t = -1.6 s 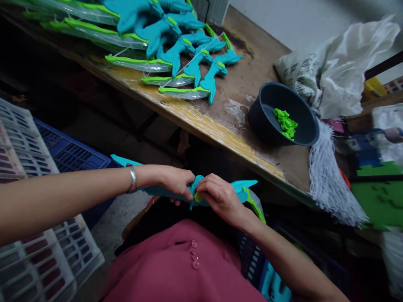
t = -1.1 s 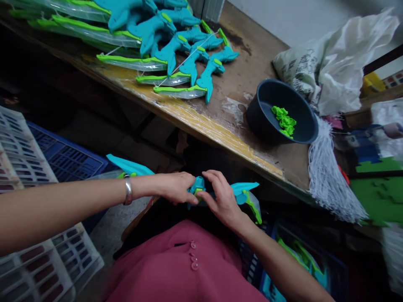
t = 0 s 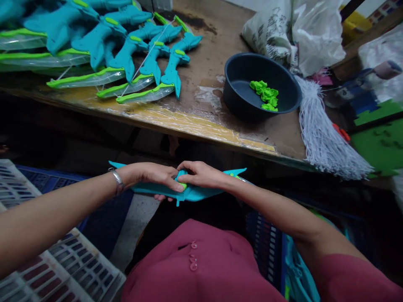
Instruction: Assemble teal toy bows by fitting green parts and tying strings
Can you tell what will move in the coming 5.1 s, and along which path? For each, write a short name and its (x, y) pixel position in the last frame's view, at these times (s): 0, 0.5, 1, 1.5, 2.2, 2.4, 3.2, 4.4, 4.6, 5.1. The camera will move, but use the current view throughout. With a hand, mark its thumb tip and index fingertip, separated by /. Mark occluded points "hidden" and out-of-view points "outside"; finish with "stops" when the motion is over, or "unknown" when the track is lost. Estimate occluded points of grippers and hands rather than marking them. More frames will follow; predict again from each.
teal toy bow with green limbs: (181, 186) (181, 188) (184, 188) (182, 186) (143, 173) (126, 167) (140, 144) (167, 145) (169, 148) (170, 155)
small green plastic cap: hidden hidden hidden hidden hidden hidden (255, 97) (171, 145) (176, 148) (181, 156)
left hand: (185, 192)/(176, 196) (181, 193)/(174, 197) (187, 197)/(177, 193) (181, 191)/(180, 186) unknown
right hand: (179, 179)/(176, 174) (178, 182)/(178, 174) (184, 188)/(182, 176) (192, 174)/(196, 169) (264, 101)/(268, 100) (257, 105)/(263, 104) (254, 84)/(257, 90) (189, 161)/(171, 152) (193, 167)/(172, 158) (181, 159)/(183, 151)

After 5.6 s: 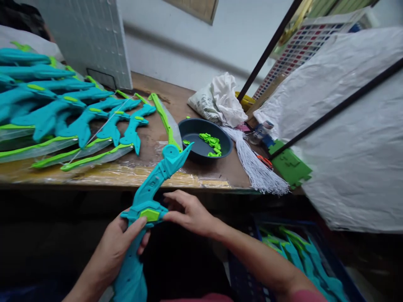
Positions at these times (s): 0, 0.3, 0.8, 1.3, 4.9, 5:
teal toy bow with green limbs: (144, 216) (136, 216) (141, 218) (146, 219) (133, 289) (136, 296)
small green plastic cap: (150, 216) (140, 215) (140, 217) (139, 219) hidden hidden
white string: hidden hidden (250, 173) (172, 205) (192, 268) (193, 271)
left hand: (148, 217)/(144, 228) (142, 225)/(135, 236) unknown
right hand: (163, 213)/(163, 198) (240, 169)/(240, 167) (245, 166)/(249, 170) (185, 219)/(186, 226) (206, 182)/(206, 185) (212, 183)/(211, 189)

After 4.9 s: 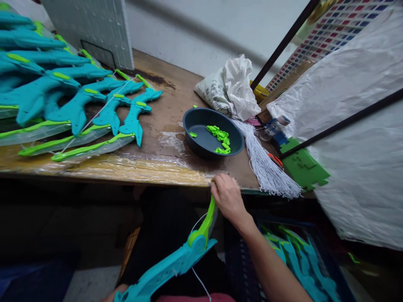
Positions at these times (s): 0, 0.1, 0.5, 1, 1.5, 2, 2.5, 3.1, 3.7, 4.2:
teal toy bow with green limbs: (133, 294) (136, 300) (144, 292) (157, 278) hidden hidden hidden outside outside outside
white string: (196, 275) (197, 278) (185, 289) outside hidden outside outside (142, 283) (147, 275) (159, 269)

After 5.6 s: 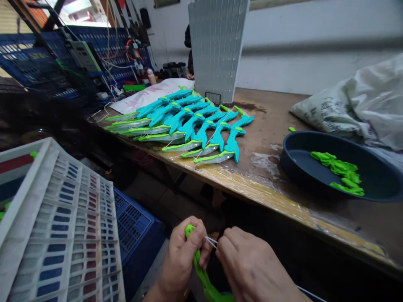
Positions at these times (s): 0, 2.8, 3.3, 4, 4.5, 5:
teal toy bow with green limbs: hidden hidden hidden (234, 199) (224, 212) (220, 221)
small green plastic cap: hidden hidden hidden (300, 194) (237, 216) (227, 225)
right hand: (223, 247)/(221, 263) (252, 191)/(253, 198) (298, 157)/(301, 156) (310, 193)/(299, 193) (245, 219)/(241, 219) (231, 225)/(228, 214)

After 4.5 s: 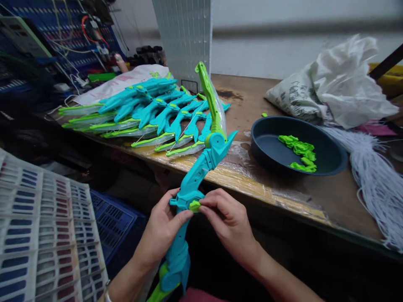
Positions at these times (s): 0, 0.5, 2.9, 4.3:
teal toy bow with green limbs: (187, 202) (184, 212) (138, 205) (166, 219)
small green plastic cap: (195, 206) (190, 214) hidden (157, 216)
left hand: (195, 208)/(187, 192) (190, 214)/(183, 203) (135, 188)/(159, 191) (167, 198)/(178, 223)
right hand: (203, 207)/(198, 207) (193, 214)/(193, 204) (288, 144)/(294, 152) (178, 217)/(166, 212)

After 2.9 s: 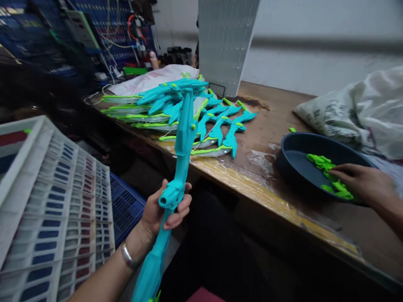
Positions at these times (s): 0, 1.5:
teal toy bow with green limbs: (173, 196) (199, 215)
left hand: (171, 179)/(191, 187) (199, 195)/(206, 221)
right hand: (324, 164)/(329, 174) (214, 216)/(205, 208)

